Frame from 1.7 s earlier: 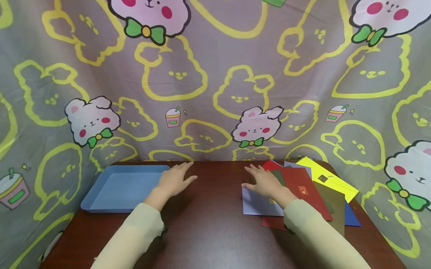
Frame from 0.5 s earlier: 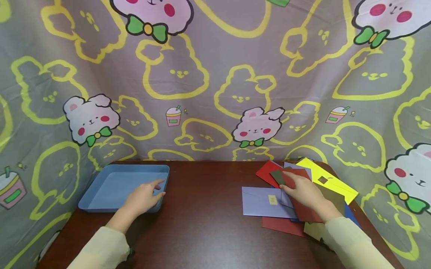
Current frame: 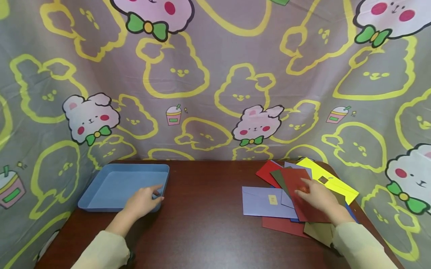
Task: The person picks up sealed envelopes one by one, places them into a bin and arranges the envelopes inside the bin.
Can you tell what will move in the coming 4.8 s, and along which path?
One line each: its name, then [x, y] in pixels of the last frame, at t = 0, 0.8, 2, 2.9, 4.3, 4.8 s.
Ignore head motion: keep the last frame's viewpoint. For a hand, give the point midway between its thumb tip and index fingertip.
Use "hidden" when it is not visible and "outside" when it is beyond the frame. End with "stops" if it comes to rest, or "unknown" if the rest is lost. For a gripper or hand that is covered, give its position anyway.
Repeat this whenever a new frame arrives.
blue plastic tray: [125, 187] [126, 186] [142, 184] [157, 184] [179, 188] [190, 191]
left hand: [162, 193] [162, 200] [176, 203] [189, 207] [209, 215] [219, 220]
right hand: [299, 187] [310, 199] [312, 193] [315, 188] stops

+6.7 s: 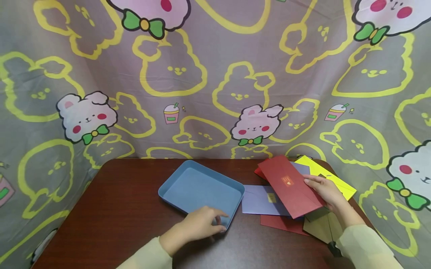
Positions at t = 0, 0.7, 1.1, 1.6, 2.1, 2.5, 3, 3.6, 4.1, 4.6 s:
dark red envelope with gold seal: [290, 185] [285, 182] [281, 176] [266, 169] [244, 174] [228, 178] [216, 186] [209, 193] [207, 197] [205, 199]
left hand: [227, 224] [181, 183] [166, 181] [165, 184] [163, 187] stops
right hand: [304, 179] [299, 175] [295, 168] [280, 160] [255, 165] [239, 170] [228, 176] [218, 181] [216, 187] [217, 191]

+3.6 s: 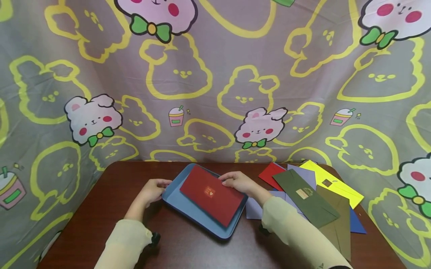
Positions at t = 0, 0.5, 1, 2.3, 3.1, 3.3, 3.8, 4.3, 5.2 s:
right hand: [220, 183] [219, 188] [220, 192] [228, 189] [255, 174] [265, 173] [288, 175] [307, 190] [315, 201]

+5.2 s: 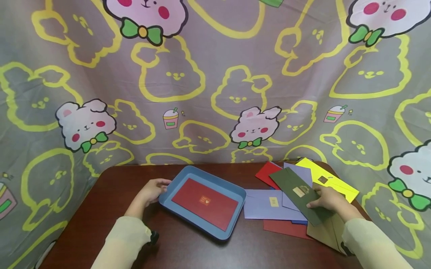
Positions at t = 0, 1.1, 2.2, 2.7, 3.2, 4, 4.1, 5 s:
dark green envelope: [302, 194] [301, 190] [290, 185] [275, 182] [260, 180] [240, 180] [237, 179] [216, 185]
right hand: [311, 198] [316, 185] [307, 176] [291, 173] [275, 171] [256, 170] [253, 170] [231, 175]

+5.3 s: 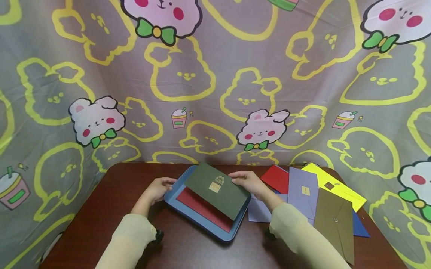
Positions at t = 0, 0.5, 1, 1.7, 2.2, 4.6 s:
dark green envelope: [217, 190] [213, 196] [211, 199] stops
right hand: [230, 179] [226, 184] [226, 187] [230, 181] [242, 175] unknown

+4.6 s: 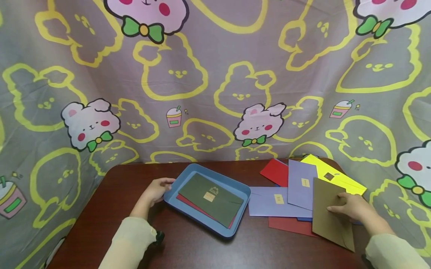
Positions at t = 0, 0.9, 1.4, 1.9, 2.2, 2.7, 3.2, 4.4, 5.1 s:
brown kraft envelope with string clasp: hidden hidden hidden [314, 198] [310, 194] [294, 183] [277, 178] [234, 182] [219, 186]

